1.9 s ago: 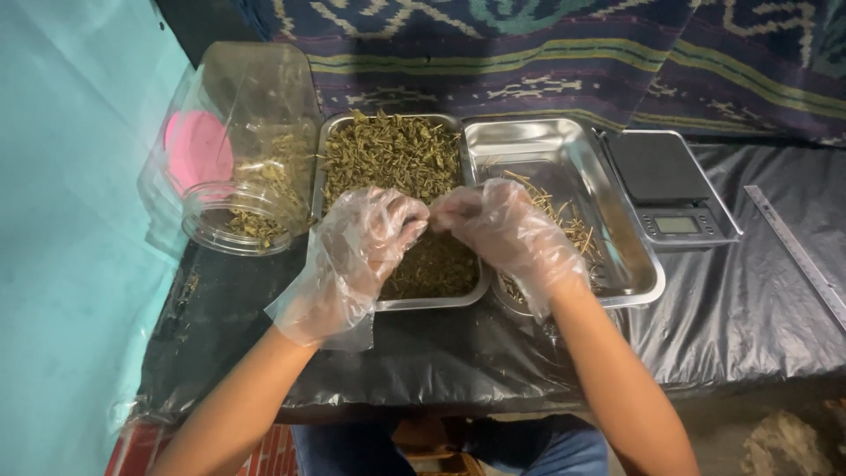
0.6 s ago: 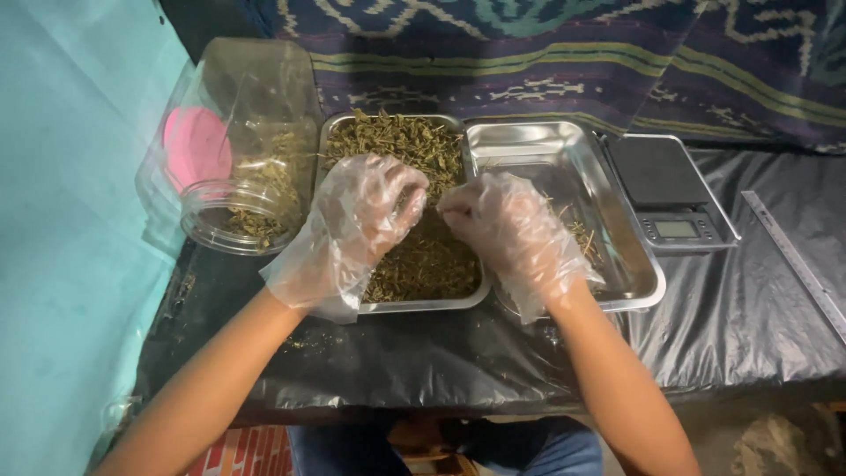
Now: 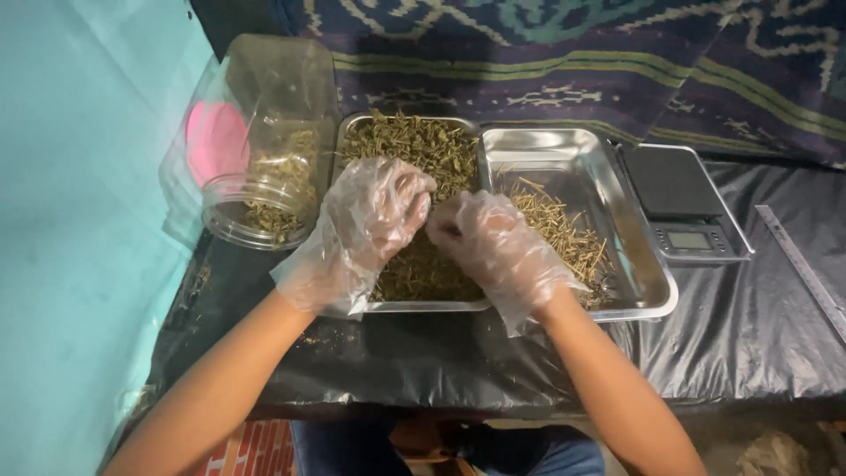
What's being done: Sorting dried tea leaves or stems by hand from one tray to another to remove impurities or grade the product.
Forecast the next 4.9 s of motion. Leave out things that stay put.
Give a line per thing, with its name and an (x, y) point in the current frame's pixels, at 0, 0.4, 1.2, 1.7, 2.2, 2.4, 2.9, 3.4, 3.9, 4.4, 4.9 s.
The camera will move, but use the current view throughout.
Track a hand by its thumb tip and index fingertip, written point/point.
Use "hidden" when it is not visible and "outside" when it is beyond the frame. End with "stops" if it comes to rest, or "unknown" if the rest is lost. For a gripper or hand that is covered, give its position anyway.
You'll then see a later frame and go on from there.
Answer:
left hand: (425, 203)/(413, 197) (448, 222)/(435, 215) (447, 227)/(431, 227) (415, 205)/(414, 201) (404, 203)/(408, 179) (421, 199)/(413, 176) (430, 197)/(417, 189) (434, 193)/(417, 190) (428, 200)/(420, 191) (411, 200)/(420, 182) (435, 209)/(426, 195)
right hand: (431, 233)/(441, 241) (462, 212)/(459, 211) (470, 222)/(468, 220) (458, 223)/(458, 225) (456, 220)/(447, 211) (448, 203)/(439, 202) (464, 219)/(455, 217) (447, 233)/(444, 222) (468, 218)/(468, 209) (438, 240)/(439, 214) (452, 204)/(441, 202)

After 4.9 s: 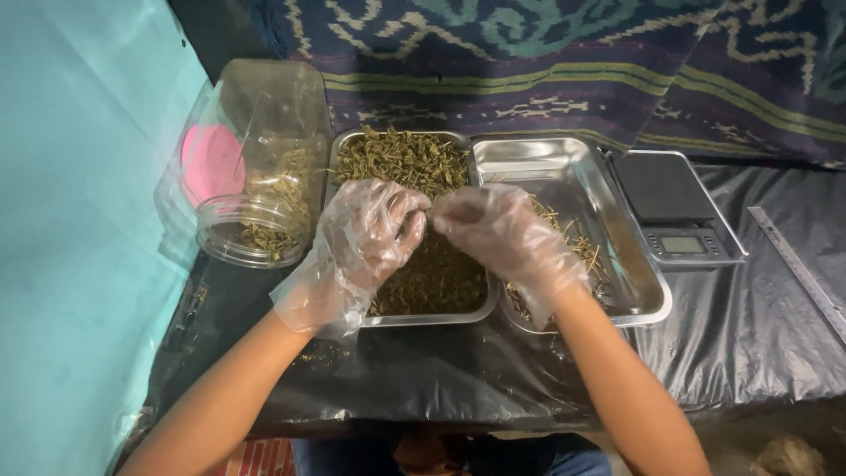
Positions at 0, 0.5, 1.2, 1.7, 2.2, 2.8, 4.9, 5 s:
left hand: (426, 221)/(417, 208) (443, 228)/(430, 221) (430, 217)/(423, 218) (431, 218)/(416, 222) (411, 213)/(408, 208) (440, 234)/(428, 220) (443, 231)/(420, 226) (444, 226)/(419, 224)
right hand: (442, 216)/(432, 215) (447, 218)/(441, 213) (455, 207)/(452, 206) (468, 223)/(473, 229) (452, 234)/(454, 228) (458, 220)/(451, 220) (450, 230)/(448, 234) (454, 215)/(449, 218)

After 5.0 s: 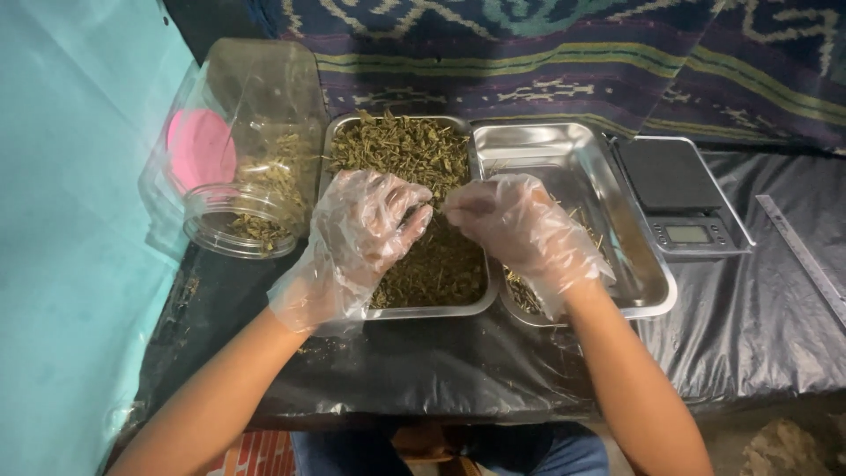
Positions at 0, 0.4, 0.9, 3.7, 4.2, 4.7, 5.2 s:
left hand: (444, 215)/(418, 213) (439, 216)/(418, 210) (430, 214)/(418, 207) (370, 181)/(392, 191) (369, 214)/(402, 203) (347, 189)/(375, 179) (350, 197)/(372, 176)
right hand: (454, 203)/(449, 206) (459, 216)/(458, 218) (481, 215)/(475, 210) (538, 213)/(550, 219) (436, 236)/(442, 225) (473, 202)/(467, 198) (431, 236)/(432, 224)

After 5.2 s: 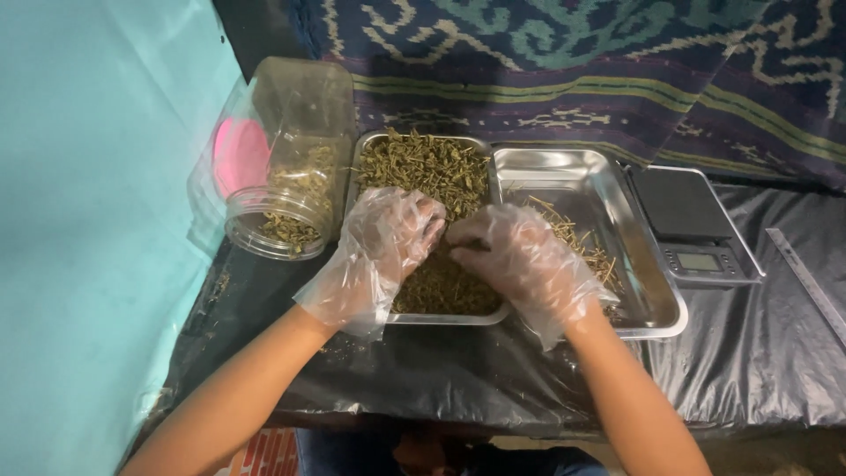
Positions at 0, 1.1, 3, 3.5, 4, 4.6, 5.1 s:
left hand: (379, 207)/(401, 189) (390, 196)/(427, 194) (379, 198)/(414, 189) (388, 196)/(416, 188) (381, 196)/(416, 188) (380, 201)/(410, 193) (460, 245)/(452, 227)
right hand: (455, 247)/(457, 236) (457, 233)/(463, 236) (489, 242)/(486, 235) (529, 207)/(535, 205) (463, 246)/(467, 237) (458, 253)/(452, 245) (469, 236)/(466, 233)

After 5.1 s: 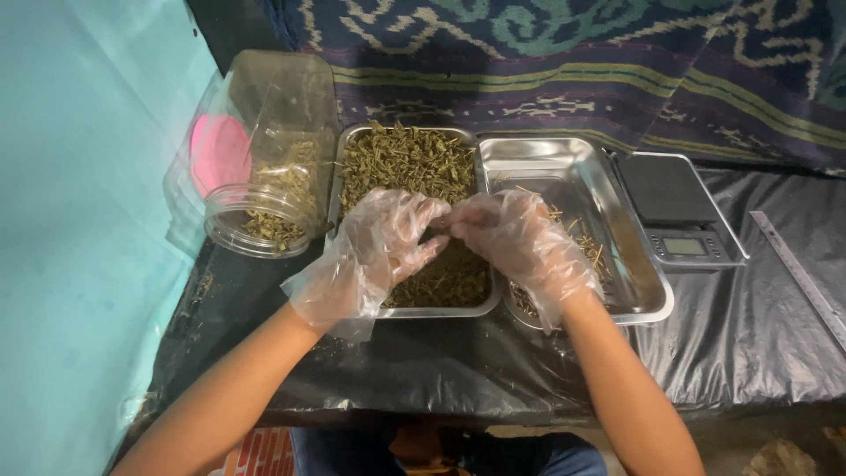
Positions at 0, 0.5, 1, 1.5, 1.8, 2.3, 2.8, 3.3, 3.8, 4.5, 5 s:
handful of dried tea leaves: (430, 234) (375, 253) (298, 279) hidden hidden hidden hidden hidden hidden hidden hidden
dried tea sprig: hidden hidden hidden hidden hidden hidden (425, 163) (431, 209) (444, 215) hidden hidden
left hand: (447, 239)/(439, 220) (388, 195)/(418, 207) (342, 274)/(334, 270) (282, 264)/(269, 280) (361, 268)/(342, 264) (406, 144)/(398, 155) (454, 171)/(451, 165) (447, 214)/(442, 197) (448, 227)/(451, 206) (305, 271)/(295, 256) (313, 233)/(313, 232)
right hand: (455, 230)/(452, 226) (455, 228)/(453, 225) (468, 216)/(468, 213) (469, 215)/(466, 217) (467, 212)/(465, 215) (471, 208)/(472, 217) (475, 204)/(471, 207) (428, 224)/(429, 205) (456, 217)/(456, 214) (464, 200)/(459, 220) (461, 219)/(453, 223)

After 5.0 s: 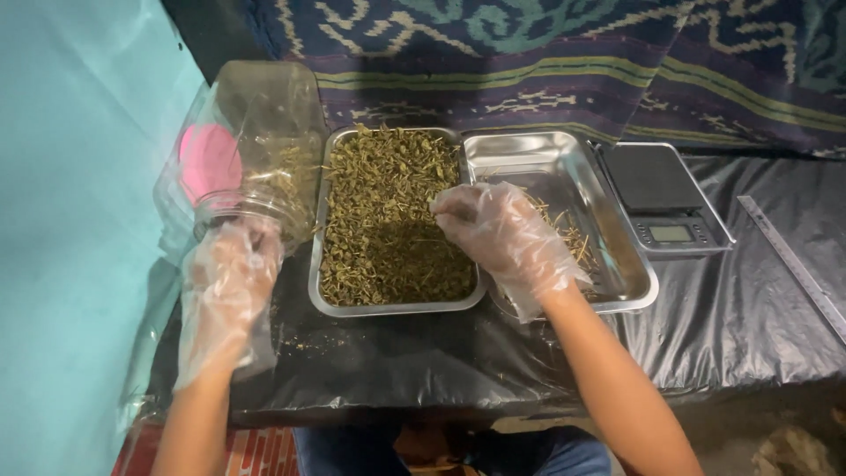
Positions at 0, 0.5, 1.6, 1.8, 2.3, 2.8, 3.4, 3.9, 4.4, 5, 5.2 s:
left hand: (304, 234)/(304, 232) (390, 234)/(391, 233) (400, 205)/(394, 205) (367, 181)/(363, 197) (345, 181)/(368, 183) (410, 215)/(388, 219) (410, 213)/(395, 226) (428, 232)/(421, 216) (411, 227)/(387, 228) (420, 228)/(400, 231) (418, 230)/(400, 230)
right hand: (442, 214)/(436, 217) (443, 233)/(447, 248) (514, 196)/(525, 204) (511, 209)/(509, 214) (435, 243)/(443, 238) (439, 227)/(435, 222) (434, 230)/(431, 232) (439, 230)/(435, 230) (478, 207)/(497, 202) (447, 245)/(447, 245) (453, 234)/(450, 233)

